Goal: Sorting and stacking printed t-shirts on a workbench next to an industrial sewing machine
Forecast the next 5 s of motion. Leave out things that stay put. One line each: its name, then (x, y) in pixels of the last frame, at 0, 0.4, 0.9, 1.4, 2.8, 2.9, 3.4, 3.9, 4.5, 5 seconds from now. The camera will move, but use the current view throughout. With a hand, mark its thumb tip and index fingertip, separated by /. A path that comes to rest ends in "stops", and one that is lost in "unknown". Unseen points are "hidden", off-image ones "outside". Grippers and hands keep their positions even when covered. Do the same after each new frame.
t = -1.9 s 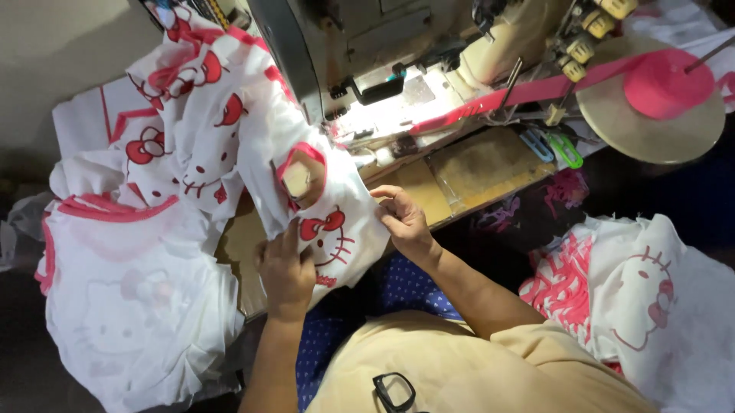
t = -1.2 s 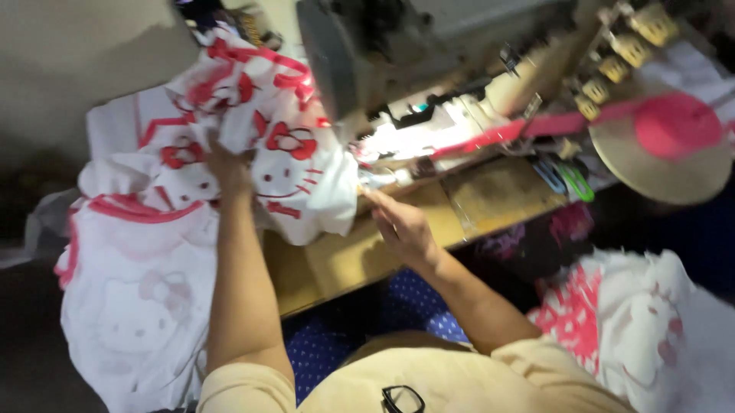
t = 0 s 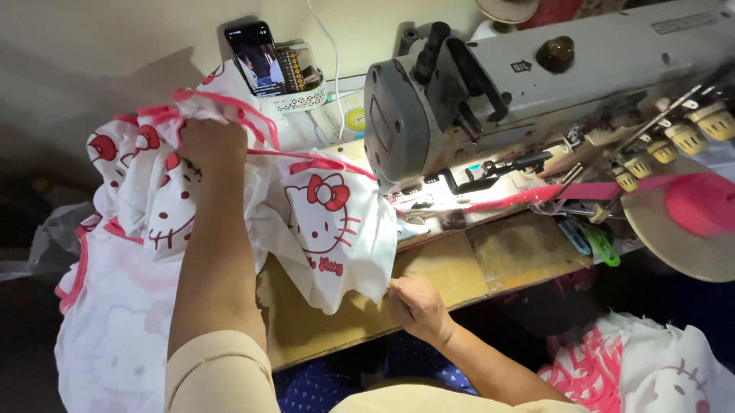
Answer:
white Hello Kitty shirt with pink trim: (327, 224) (330, 215) (325, 207) stops
bunch of white Hello Kitty shirts: (167, 172) (173, 171) (176, 178) (174, 165) (183, 169) stops
white Hello Kitty shirt with pink trim: (121, 327) (121, 327) (121, 327) (121, 327) (157, 314) (153, 317) (195, 327) (320, 286) (320, 282) (341, 283)
left hand: (228, 121)/(204, 123) (258, 129)/(255, 132) (262, 119)/(254, 104) (268, 122)/(262, 109) (229, 353)/(214, 345) (215, 364)/(211, 362) (233, 291)/(231, 284) (395, 269)/(405, 242) (397, 258)/(392, 233) (384, 243)/(384, 227)
right hand: (392, 291)/(380, 288) (395, 284)/(385, 284) (399, 280)/(391, 276) (391, 286)/(383, 283) (240, 307)/(232, 297) (228, 324)/(219, 305) (341, 313)/(328, 293) (400, 272)/(397, 223) (420, 289)/(416, 289) (430, 268)/(430, 265)

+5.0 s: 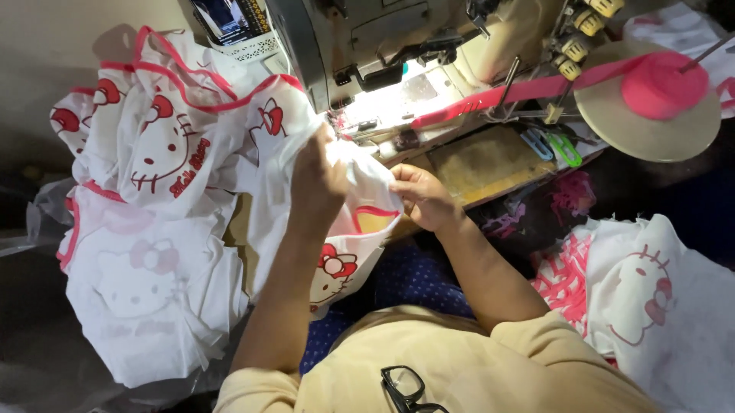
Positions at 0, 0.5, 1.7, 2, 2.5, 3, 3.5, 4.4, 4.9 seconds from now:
white Hello Kitty shirt with pink trim: (322, 224) (330, 214) (314, 179) (309, 178) (328, 193) (323, 183) (315, 191) (260, 138) (256, 138)
left hand: (333, 164)/(330, 148) (288, 219)/(275, 190) (340, 192)/(334, 161) (326, 184)/(333, 162) (328, 175)/(329, 160) (311, 140)/(307, 114) (317, 245)/(312, 210) (290, 198)/(281, 173) (205, 270)/(200, 275)
right hand: (386, 186)/(387, 184) (397, 220)/(400, 222) (330, 217)/(322, 172) (327, 218)/(317, 193) (391, 217)/(389, 220) (373, 181)/(374, 187) (387, 206)/(379, 188) (352, 174)/(340, 150) (253, 249)/(244, 245)

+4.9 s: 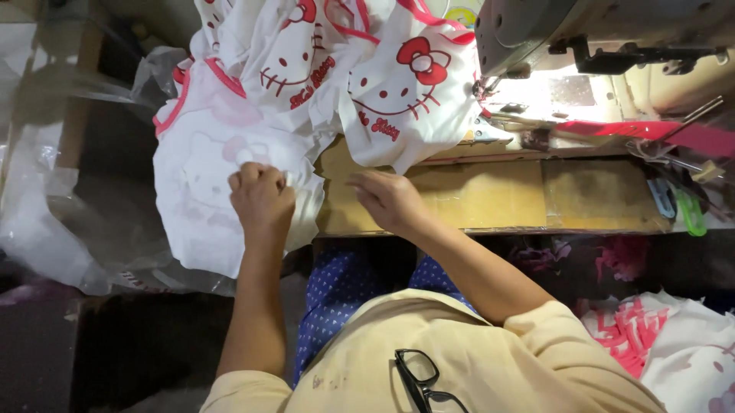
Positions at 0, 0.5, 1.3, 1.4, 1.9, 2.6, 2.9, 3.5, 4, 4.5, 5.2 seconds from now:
white Hello Kitty shirt with pink trim: (224, 172) (224, 152) (411, 188) (415, 185) (455, 186) (425, 161) (438, 155) (444, 145) (432, 78) (415, 79) (415, 79)
left hand: (286, 187)/(280, 190) (211, 215)/(210, 216) (474, 139)/(481, 117) (473, 135)/(478, 110) (463, 141)/(470, 121) (397, 83)/(381, 66) (390, 152)/(395, 118) (378, 154)/(389, 146) (391, 57)/(392, 34) (272, 206)/(261, 192) (261, 242)/(247, 245)
right hand: (355, 187)/(346, 179) (303, 156)/(286, 138) (483, 157)/(491, 116) (490, 165)/(489, 135) (497, 185)/(497, 188) (478, 174)/(481, 180) (472, 175)/(476, 163) (487, 173)/(489, 154) (480, 135)/(476, 118) (388, 199)/(377, 190) (290, 146)/(277, 136)

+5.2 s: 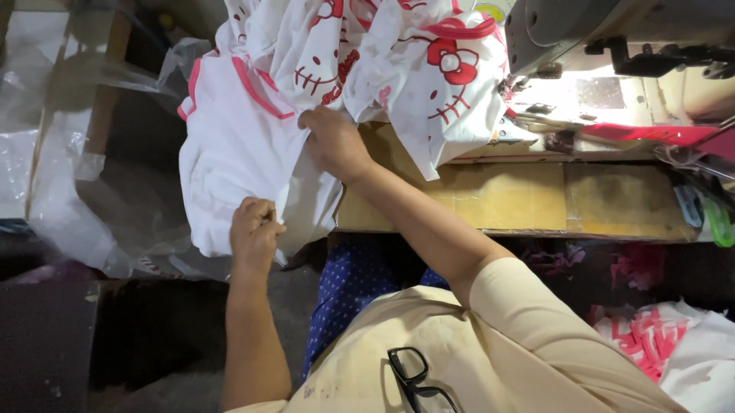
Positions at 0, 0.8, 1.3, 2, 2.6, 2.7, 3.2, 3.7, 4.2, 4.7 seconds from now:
white Hello Kitty shirt with pink trim: (241, 161) (352, 190) (463, 192) (475, 184) (461, 149) (463, 155) (472, 158) (462, 70) (418, 89) (442, 59)
left hand: (282, 229)/(268, 231) (416, 130)/(420, 110) (496, 136)/(498, 110) (419, 167)/(416, 148) (422, 91)/(415, 73) (429, 105)/(421, 71) (429, 187)/(414, 187) (416, 58)/(417, 38) (319, 204)/(306, 182) (286, 228)/(281, 226)
right hand: (313, 136)/(300, 125) (446, 193)/(440, 171) (525, 195)/(523, 201) (521, 214)/(523, 218) (505, 167)/(504, 172) (504, 170)/(502, 166) (512, 185)/(517, 160) (509, 128)/(500, 117) (396, 137)/(397, 127) (320, 152)/(313, 131)

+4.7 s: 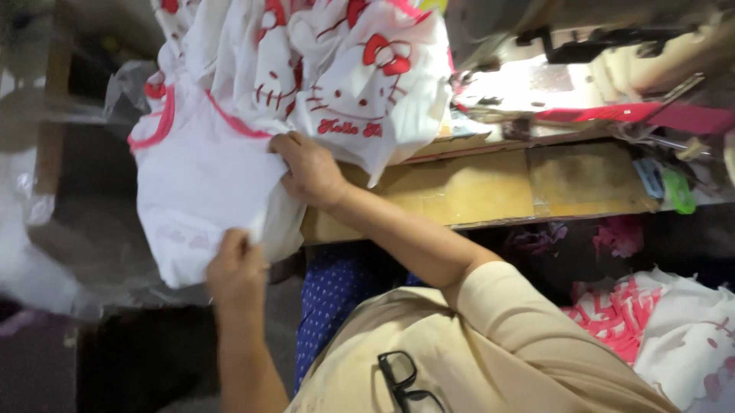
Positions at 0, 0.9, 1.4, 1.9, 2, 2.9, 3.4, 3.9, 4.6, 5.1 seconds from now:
white Hello Kitty shirt with pink trim: (212, 184) (409, 194) (424, 187) (408, 167) (405, 162) (407, 151) (369, 97) stops
left hand: (255, 249)/(250, 248) (449, 132)/(441, 122) (399, 178)/(410, 163) (371, 111)/(369, 87) (368, 94)/(363, 78) (369, 143)/(368, 125) (381, 178)/(386, 162) (256, 229)/(247, 230) (245, 242)/(234, 226) (247, 242)/(238, 226)
right hand: (281, 168)/(271, 148) (483, 189)/(482, 196) (487, 191)/(491, 195) (468, 205)/(470, 212) (467, 196)/(469, 202) (468, 151)/(466, 131) (460, 165)/(459, 140) (319, 201)/(316, 198) (263, 177)/(255, 169) (262, 194)/(253, 170)

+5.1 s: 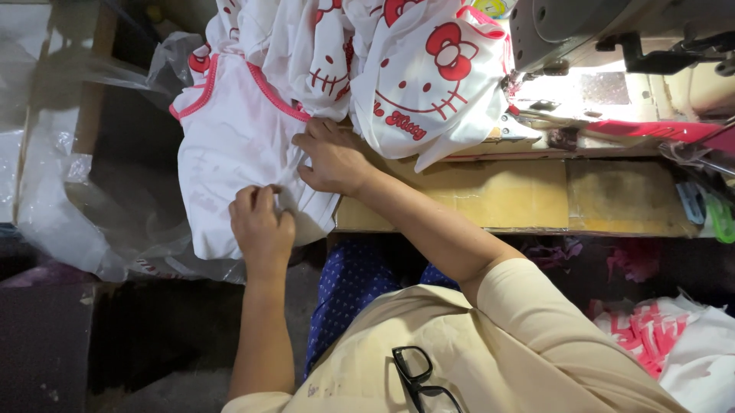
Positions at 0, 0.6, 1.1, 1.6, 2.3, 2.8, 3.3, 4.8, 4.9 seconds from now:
bunch of white Hello Kitty shirts: (296, 46) (296, 46) (296, 46) (296, 46) (296, 46) (296, 46) (296, 46) outside outside
white Hello Kitty shirt with pink trim: (425, 86) (425, 86) (425, 86) (425, 86) (425, 86) (425, 86) (425, 86) outside outside
white Hello Kitty shirt with pink trim: (247, 161) (247, 158) (271, 132) (452, 186) (495, 184) (477, 168) (471, 151) (430, 84) (403, 73)
left hand: (282, 215)/(276, 197) (279, 206)/(281, 212) (218, 174)/(219, 169) (498, 142)/(517, 123) (503, 136)/(514, 113) (443, 116)/(427, 93) (430, 79)/(425, 43) (360, 26)/outside outside
right hand: (302, 168)/(296, 143) (298, 173)/(298, 143) (319, 155)/(309, 137) (513, 197)/(504, 193) (539, 186)/(540, 195) (513, 214)/(513, 223) (516, 185)/(511, 177) (487, 164)/(493, 133) (477, 164)/(474, 139)

